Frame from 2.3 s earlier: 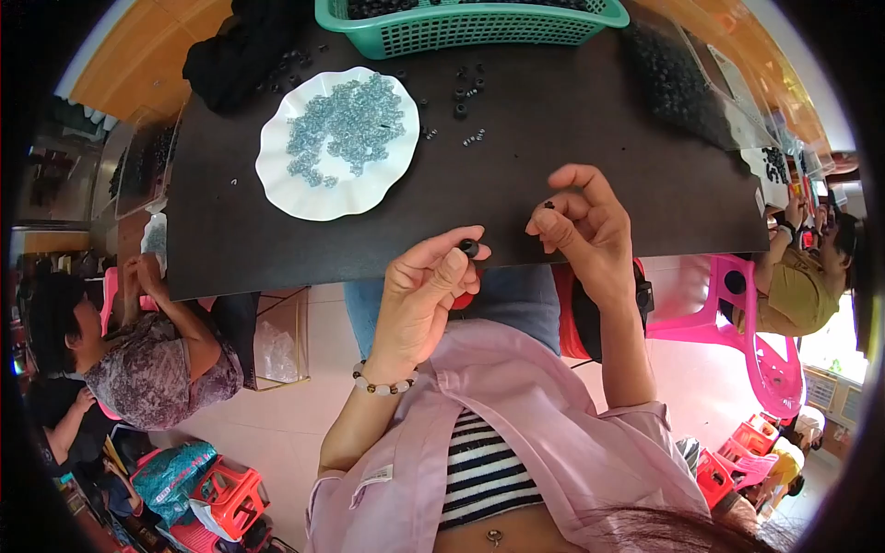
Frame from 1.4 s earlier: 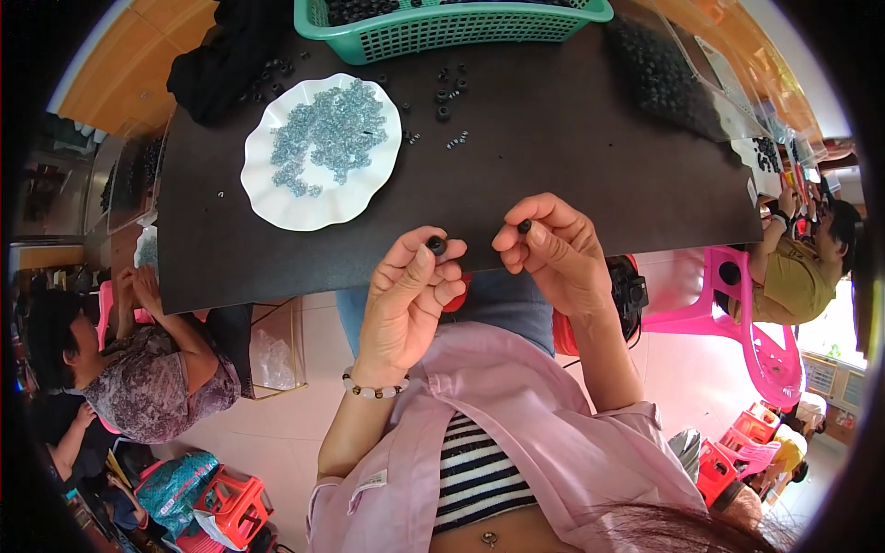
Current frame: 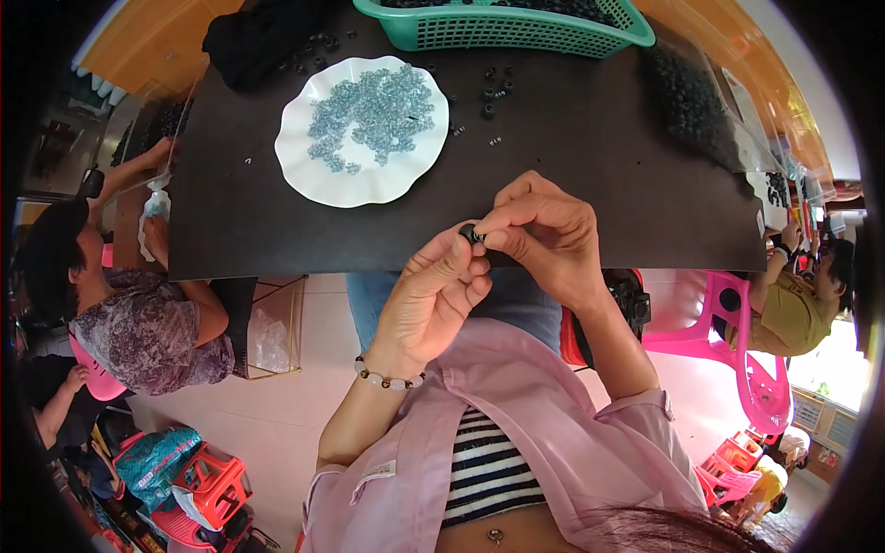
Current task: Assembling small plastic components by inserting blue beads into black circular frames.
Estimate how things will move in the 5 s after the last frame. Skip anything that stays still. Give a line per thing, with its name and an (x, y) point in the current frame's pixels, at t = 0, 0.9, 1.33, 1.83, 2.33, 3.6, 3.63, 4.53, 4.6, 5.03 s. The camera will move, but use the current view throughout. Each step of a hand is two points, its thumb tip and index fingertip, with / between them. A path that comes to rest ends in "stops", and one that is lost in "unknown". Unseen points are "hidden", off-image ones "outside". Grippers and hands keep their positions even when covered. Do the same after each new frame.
black round plastic housing: (469, 234) (448, 210) (454, 212) (455, 212) (457, 211) (462, 221) (462, 222) (459, 240) stops
small black plastic plunger: hidden hidden (500, 203) (505, 190) (503, 195) (471, 218) (472, 218) (470, 240) (468, 241) (467, 248)
left hand: (452, 239)/(475, 222) (425, 212)/(454, 204) (431, 216)/(456, 206) unknown
right hand: (485, 239)/(485, 230) (509, 190)/(489, 185) (507, 196)/(498, 191) (516, 188)/(508, 177) (511, 190)/(501, 183) (476, 220)/(480, 211) (476, 221)/(480, 211) (472, 247)/(444, 221) (472, 250)/(443, 226) (467, 253)/(447, 232)

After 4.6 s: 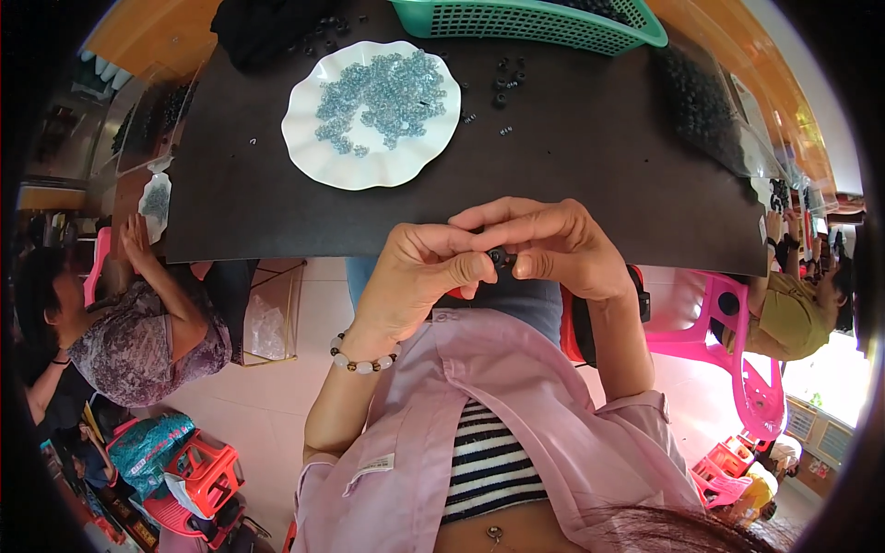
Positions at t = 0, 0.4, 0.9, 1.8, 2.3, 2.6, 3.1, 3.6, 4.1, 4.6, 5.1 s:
black round plastic housing: (496, 257) (497, 264) (514, 287) hidden hidden hidden hidden hidden hidden hidden hidden
black round plastic housing: (499, 102) (499, 102) (499, 102) (499, 102) (499, 102) (499, 102) (507, 100) (525, 179) (509, 202) (480, 209) (473, 218)
left hand: (486, 256)/(494, 252) (487, 265)/(494, 264) (508, 295)/(509, 289) (471, 209)/(490, 194) (474, 214)/(492, 203) (474, 216)/(491, 204) (475, 213)/(493, 202) (476, 196)/(501, 197) (465, 201)/(496, 200) (460, 211)/(485, 209) (451, 223)/(484, 208)
right hand: (516, 273)/(481, 241) (509, 275)/(485, 247) (514, 302)/(500, 280) (741, 87)/(741, 77) (541, 84)/(528, 68) (534, 89)/(518, 71) (520, 110)/(505, 92) (531, 190)/(515, 168) (517, 215)/(515, 188) (517, 199)/(511, 172) (515, 132)/(506, 124)

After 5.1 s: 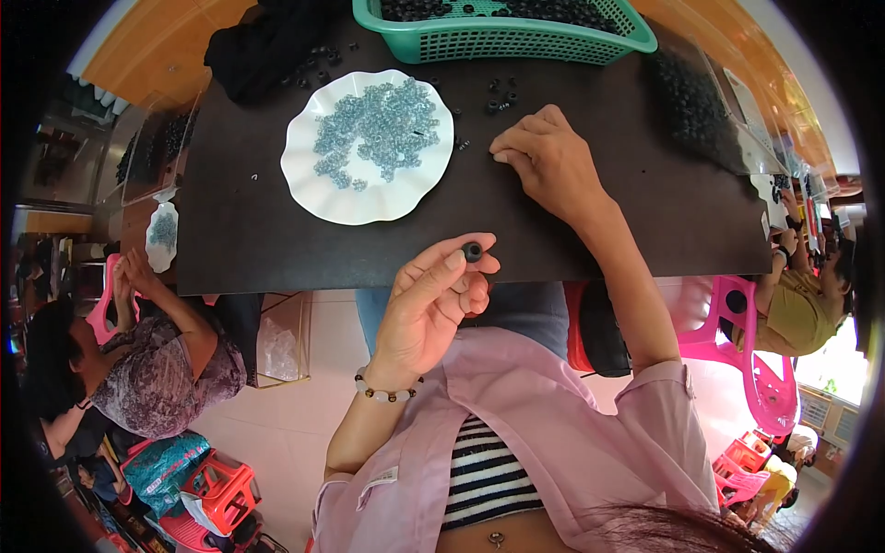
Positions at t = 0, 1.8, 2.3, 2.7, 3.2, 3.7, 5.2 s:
black round plastic housing: (472, 252) hidden hidden hidden (477, 275) (466, 271) (513, 283)
small metal spring: (495, 155) hidden hidden hidden (480, 273) (470, 271) (516, 282)
left hand: (452, 255)/(484, 236) (520, 319)/(511, 256) (489, 307)/(514, 293) (477, 293)/(496, 279) (461, 277)/(488, 265) (454, 274)/(479, 264) (495, 287)/(515, 278)
right hand: (512, 153)/(503, 146) (536, 319)/(525, 311) (534, 302)/(515, 305) (523, 297)/(500, 289) (509, 144)/(506, 126) (479, 143)/(479, 129) (540, 286)/(544, 270)

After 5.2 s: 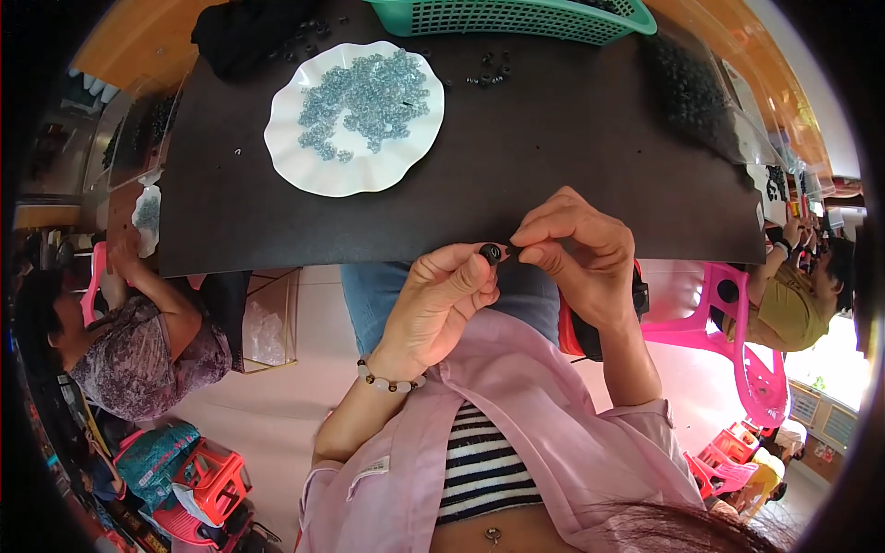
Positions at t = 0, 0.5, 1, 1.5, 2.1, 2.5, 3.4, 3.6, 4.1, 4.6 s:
black round plastic housing: (491, 253) (489, 258) (493, 287) (514, 344) (530, 218) hidden hidden hidden hidden hidden
black round plastic housing: hidden hidden hidden hidden hidden hidden (505, 69) (501, 97) (481, 216) (474, 228)
left hand: (471, 258)/(492, 250) (470, 267)/(483, 251) (489, 292)/(495, 275) (507, 356)/(507, 336) (508, 237)/(522, 235) (458, 210)/(479, 199) (457, 214)/(476, 202) (456, 209)/(476, 197) (460, 216)/(477, 206) (467, 234)/(474, 222)
right hand: (519, 256)/(523, 240) (515, 258)/(511, 247) (504, 297)/(478, 260) (527, 350)/(495, 323) (555, 220)/(531, 196) (730, 72)/(730, 66) (510, 77)/(501, 62) (517, 90)/(508, 65) (499, 226)/(495, 196) (491, 229)/(493, 220)

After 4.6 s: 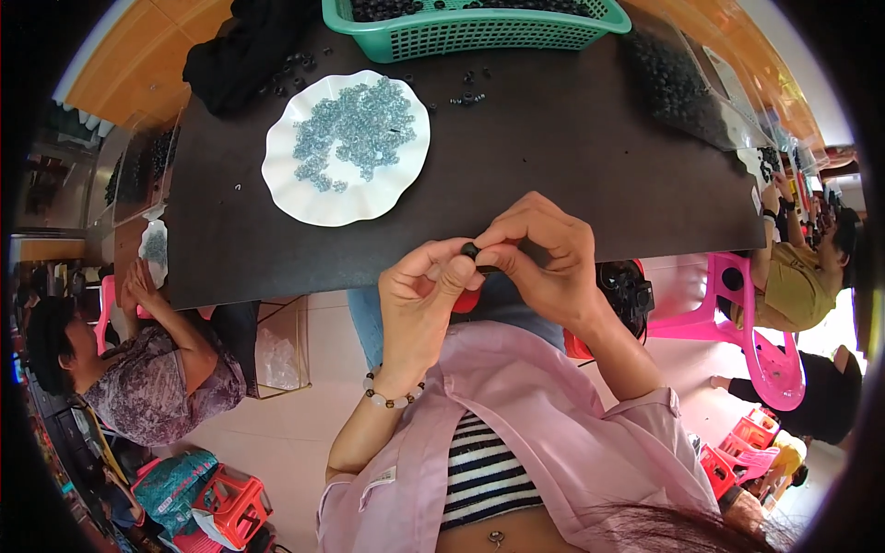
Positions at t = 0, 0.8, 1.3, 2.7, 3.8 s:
black round plastic housing: (470, 252) (424, 245) (430, 242) (485, 296) (501, 278)
small black plastic plunger: hidden hidden (474, 146) (474, 146) (536, 258)
left hand: (463, 258)/(471, 245) (408, 247)/(435, 237) (413, 245)/(439, 239) (479, 295)/(492, 288) (483, 282)/(509, 277)
right hand: (487, 251)/(488, 243) (495, 151)/(494, 146) (501, 96)/(500, 84) (497, 305)/(496, 276) (550, 257)/(545, 242)

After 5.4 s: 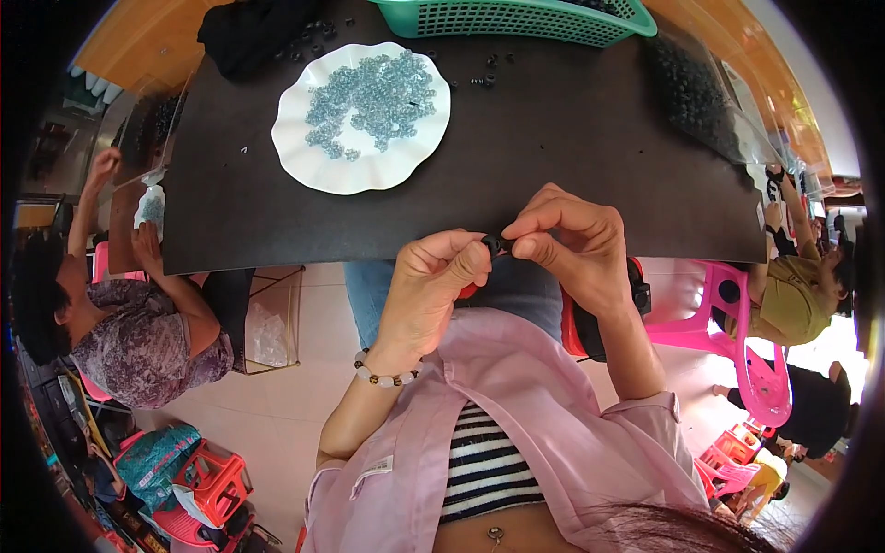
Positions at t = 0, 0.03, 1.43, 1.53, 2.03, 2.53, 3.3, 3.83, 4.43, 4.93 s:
black round plastic housing: (491, 245) (490, 244) (483, 235) (483, 235) (481, 242) (488, 255) (513, 318) (542, 328) (513, 270) (506, 269)
small black plastic plunger: (505, 245) (504, 244) (491, 234) (491, 234) (488, 240) (496, 253) (523, 315) (563, 336) (540, 278) (524, 272)
left hand: (476, 248)/(490, 242) (476, 248)/(490, 242) (466, 239)/(480, 238) (468, 240)/(480, 238) (475, 242)/(482, 243) (477, 259)/(486, 250) (506, 318)/(506, 304) (536, 332)/(534, 324) (504, 279)/(509, 273) (495, 272)/(503, 266)
right hand: (512, 251)/(513, 235) (510, 251)/(512, 234) (500, 236)/(497, 229) (498, 236)/(496, 230) (501, 241)/(474, 222) (516, 268)/(470, 239) (534, 330)/(494, 299) (563, 345)/(525, 315) (563, 279)/(510, 243) (546, 282)/(480, 253)

